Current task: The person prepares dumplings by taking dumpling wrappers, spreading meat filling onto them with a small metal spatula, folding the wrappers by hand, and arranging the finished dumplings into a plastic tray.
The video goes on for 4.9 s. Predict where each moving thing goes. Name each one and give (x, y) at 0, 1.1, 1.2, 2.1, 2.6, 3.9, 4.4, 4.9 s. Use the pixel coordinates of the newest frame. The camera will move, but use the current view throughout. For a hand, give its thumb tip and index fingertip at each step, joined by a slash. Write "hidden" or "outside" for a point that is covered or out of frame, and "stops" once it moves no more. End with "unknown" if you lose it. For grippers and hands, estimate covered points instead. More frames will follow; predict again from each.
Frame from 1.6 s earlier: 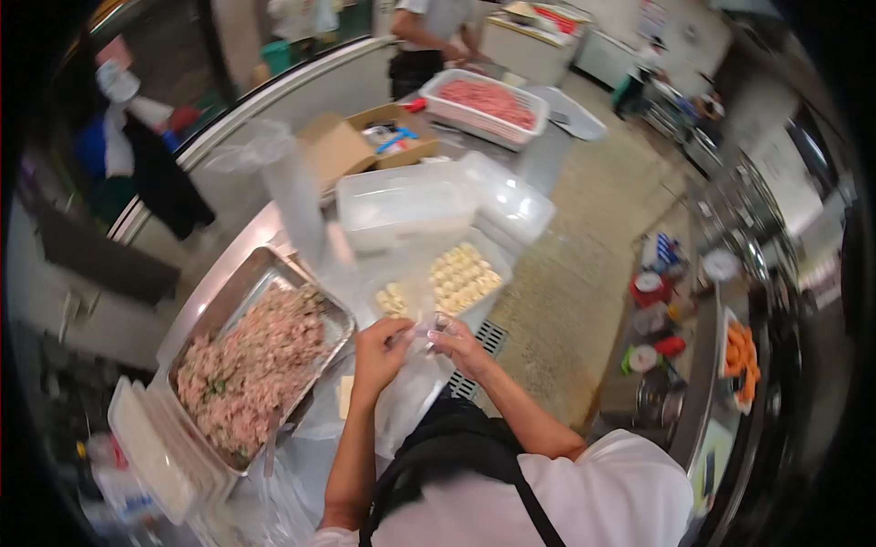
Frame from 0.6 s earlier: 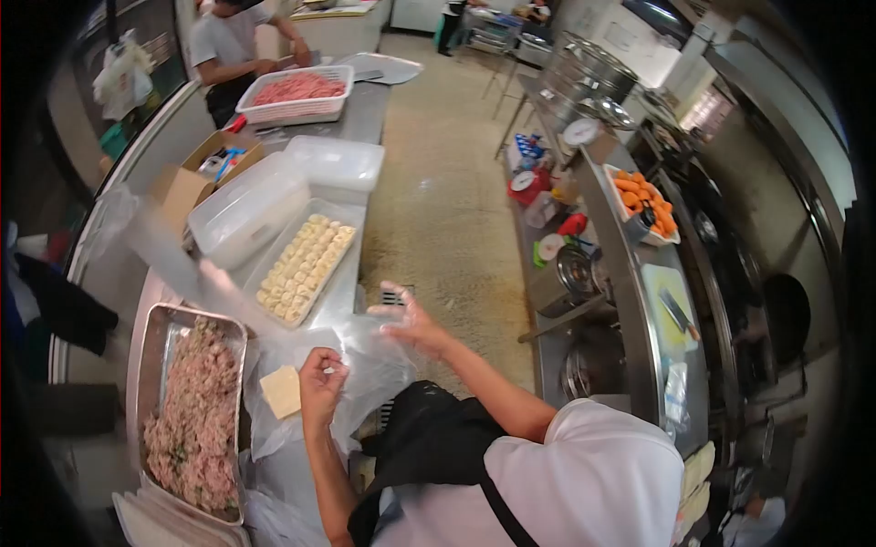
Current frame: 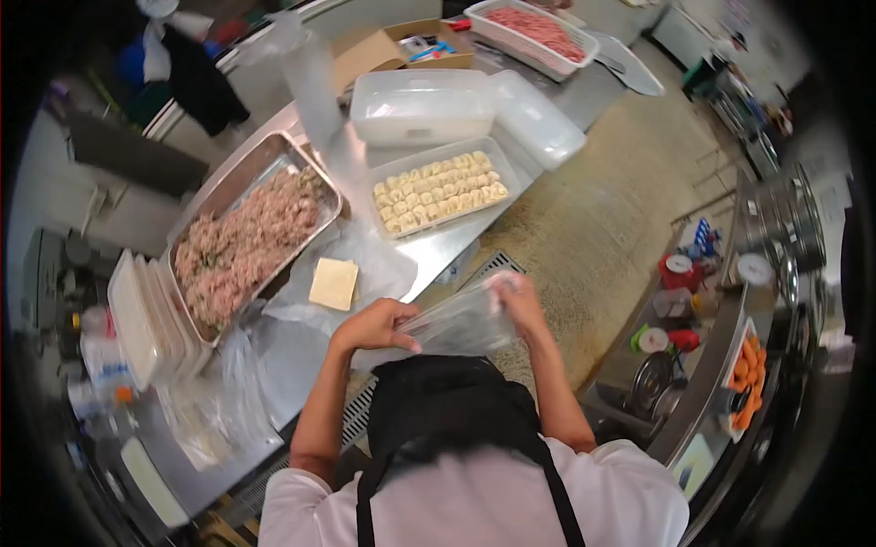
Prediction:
clear plastic sheet: (458, 321) (428, 201) (430, 196) (437, 177) (438, 186) (424, 188) stops
left hand: (415, 345)/(420, 327) (341, 207)/(339, 212) (343, 194)/(340, 200) (382, 191)/(359, 182) (432, 207)/(412, 179) (254, 302)/(244, 289) (207, 318)/(200, 307) (195, 340)/(187, 331)
right hand: (492, 280)/(485, 289) (527, 163)/(522, 176) (523, 152)/(521, 165) (436, 201)/(423, 174) (471, 199)/(453, 160) (406, 211)/(400, 190) (386, 217)/(384, 198) (370, 215)/(368, 208)

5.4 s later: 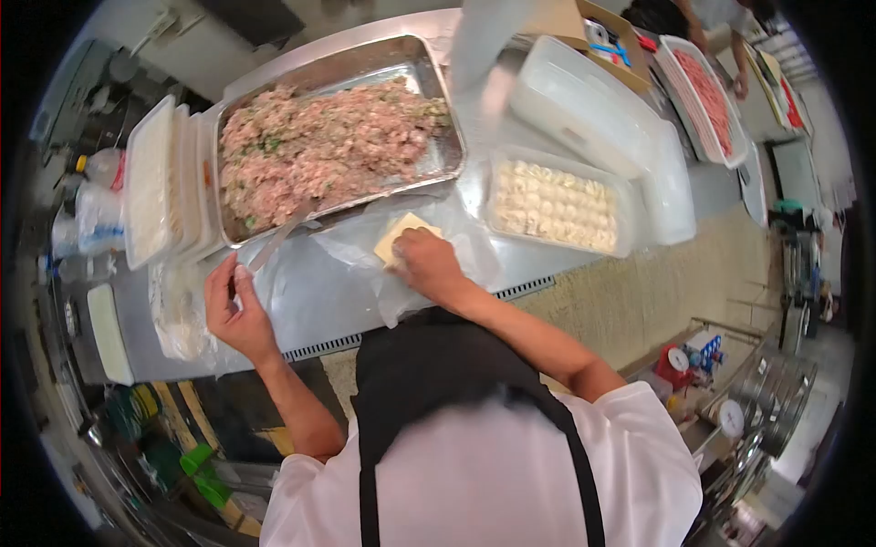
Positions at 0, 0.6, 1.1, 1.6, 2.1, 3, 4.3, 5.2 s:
small metal spatula: (278, 239) (278, 239) (278, 239) (292, 231) (306, 224) (297, 241) (323, 241) (334, 201)
square dumpling wrapper: (407, 239) (404, 245) (573, 193) (609, 213) stops
dumpling wrapper: hidden hidden hidden hidden (394, 248) (389, 250) (398, 243) (466, 228)
left hand: (240, 271)/(233, 255) (330, 243)/(333, 227) (409, 273)/(416, 256) (341, 246)/(342, 230) (290, 229)/(291, 213) (300, 273)/(294, 267) (318, 271)/(316, 258) (308, 207)/(311, 202)
right hand: (398, 264)/(404, 255) (406, 245)/(408, 241) (598, 186)/(590, 187) (583, 217)/(583, 210) (405, 266)/(395, 210) (396, 265)/(397, 239) (394, 268)/(398, 257) (501, 203)/(470, 199)

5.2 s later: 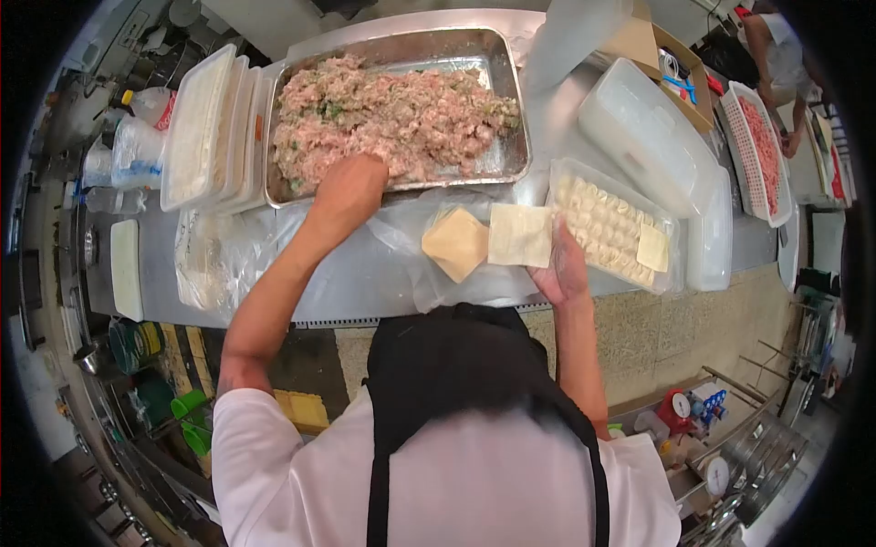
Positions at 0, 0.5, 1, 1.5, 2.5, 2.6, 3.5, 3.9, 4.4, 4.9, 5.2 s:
small metal spatula: (391, 181) (421, 170) (418, 174) (425, 171) (472, 191) (488, 188) (482, 210) (438, 192) (412, 200) (378, 190) (354, 192)
dumpling wrapper: (520, 235) (526, 217) (527, 208) (539, 215) (523, 182) (518, 182) (535, 209) (595, 192) (573, 179) stops
left hand: (363, 182)/(367, 177) (393, 174)/(408, 169) (381, 175)/(402, 165) (401, 174)/(413, 171) (432, 215)/(450, 199) (445, 215)/(462, 199) (432, 244)/(450, 223) (400, 234)/(412, 206) (377, 243)/(385, 217) (359, 231)/(365, 206) (325, 210)/(329, 186)
right hand: (560, 217)/(529, 207) (554, 209)/(531, 198) (560, 199)/(536, 186) (569, 207)/(546, 192) (548, 175)/(523, 156) (545, 172)/(519, 153) (523, 203)/(528, 192) (596, 186)/(594, 196) (562, 184)/(582, 180) (446, 253)/(450, 241) (445, 246)/(451, 240)

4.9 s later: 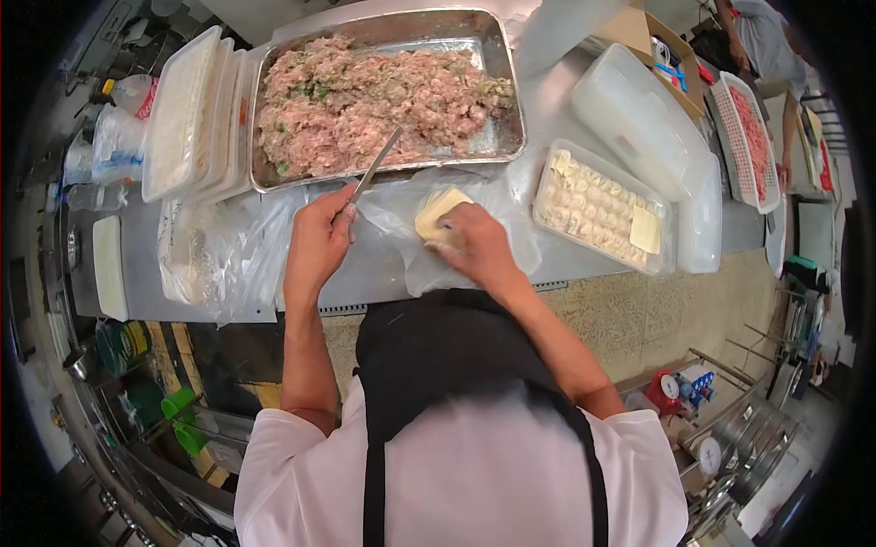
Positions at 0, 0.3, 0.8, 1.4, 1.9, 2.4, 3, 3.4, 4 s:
small metal spatula: (372, 170) (347, 172) (390, 158) (407, 159) (455, 172) (480, 173) (444, 159) (427, 157) (391, 170)
dumpling wrapper: (441, 215) (440, 219) (508, 202) (503, 188) (501, 165) (509, 151) (562, 178) (591, 175) (576, 168)
left hand: (353, 213)/(359, 187) (317, 192)/(320, 166) (349, 163)/(359, 157) (376, 168)/(389, 172) (408, 203)/(429, 183) (436, 200)/(459, 182) (391, 205)/(410, 176) (384, 205)/(395, 175) (359, 215)/(365, 184)
right hand: (443, 234)/(447, 222) (441, 227)/(446, 221) (551, 176)/(518, 173) (534, 172)/(507, 161) (530, 152)/(502, 136) (544, 146)/(518, 125) (556, 167)/(552, 172) (586, 170)/(599, 171) (554, 173)/(572, 165)

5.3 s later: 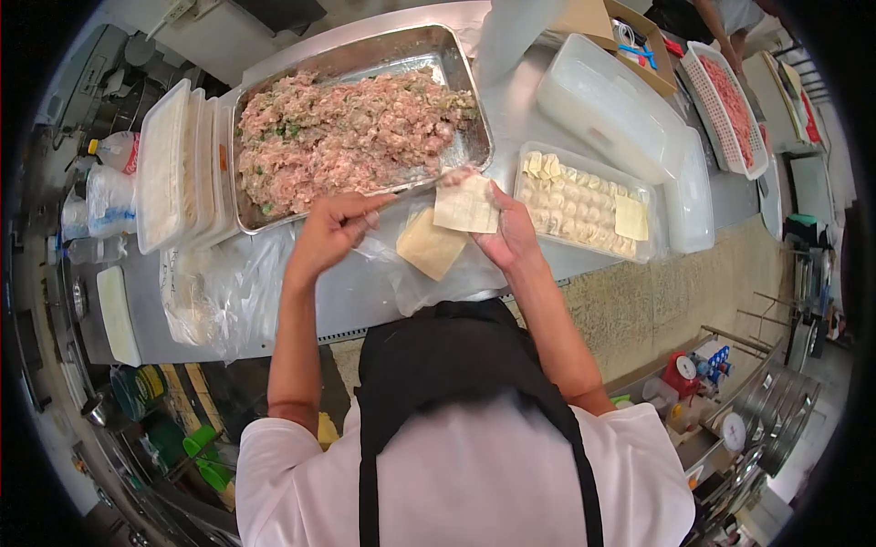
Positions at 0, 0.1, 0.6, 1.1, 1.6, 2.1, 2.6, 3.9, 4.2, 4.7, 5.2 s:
small metal spatula: (411, 190) (432, 198) (438, 217) (453, 207) (397, 188) (390, 192) (359, 198) hidden (381, 176) (435, 180) (420, 229)
dumpling wrapper: (465, 204) (462, 195) (483, 187) (484, 180) (582, 184) (572, 169) stops
dumpling wrapper: hidden hidden hidden hidden hidden hidden hidden (453, 233) (491, 223) (456, 217) (472, 204)
left hand: (375, 222)/(391, 198) (391, 235)/(406, 210) (398, 251)/(416, 232) (410, 243)/(428, 221) (358, 239)/(367, 210) (354, 243)/(359, 216) (333, 245)/(334, 217) (334, 177)/(341, 169) (350, 179)/(370, 166) (409, 216)/(416, 209) (388, 260)/(393, 242)
right hand: (496, 178)/(465, 173) (495, 178)/(467, 170) (509, 173)/(481, 160) (472, 206)/(477, 172) (575, 172)/(570, 181) (567, 168)/(585, 162) (519, 190)/(530, 182) (473, 218)/(469, 221) (520, 203)/(505, 191) (490, 200)/(475, 195) (502, 185)/(472, 173)

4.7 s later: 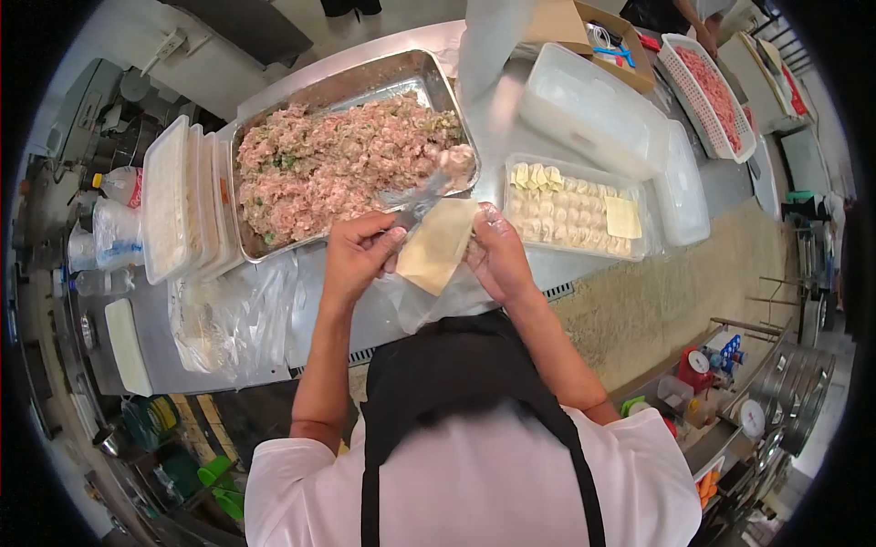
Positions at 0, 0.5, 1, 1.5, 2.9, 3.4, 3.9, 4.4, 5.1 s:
small metal spatula: (423, 198) (413, 246) (451, 228) (443, 251) (381, 230) (349, 237) (364, 216) (377, 196) (395, 236)
dumpling wrapper: (446, 232) (462, 219) (475, 203) (470, 223) (573, 178) stops
left hand: (401, 235)/(408, 227) (385, 278)/(388, 260) (416, 260)/(425, 242) (402, 277)/(412, 259) (355, 275)/(354, 252) (340, 270)/(336, 250) (324, 219)/(325, 215) (349, 209)/(364, 199) (411, 269)/(399, 258)
right hand: (477, 213)/(462, 210) (489, 197)/(460, 189) (499, 190)/(478, 178) (464, 229)/(467, 201) (563, 180)/(579, 176) (416, 273)/(417, 265) (421, 266)/(420, 259) (432, 259)/(433, 255) (422, 261)/(425, 258)

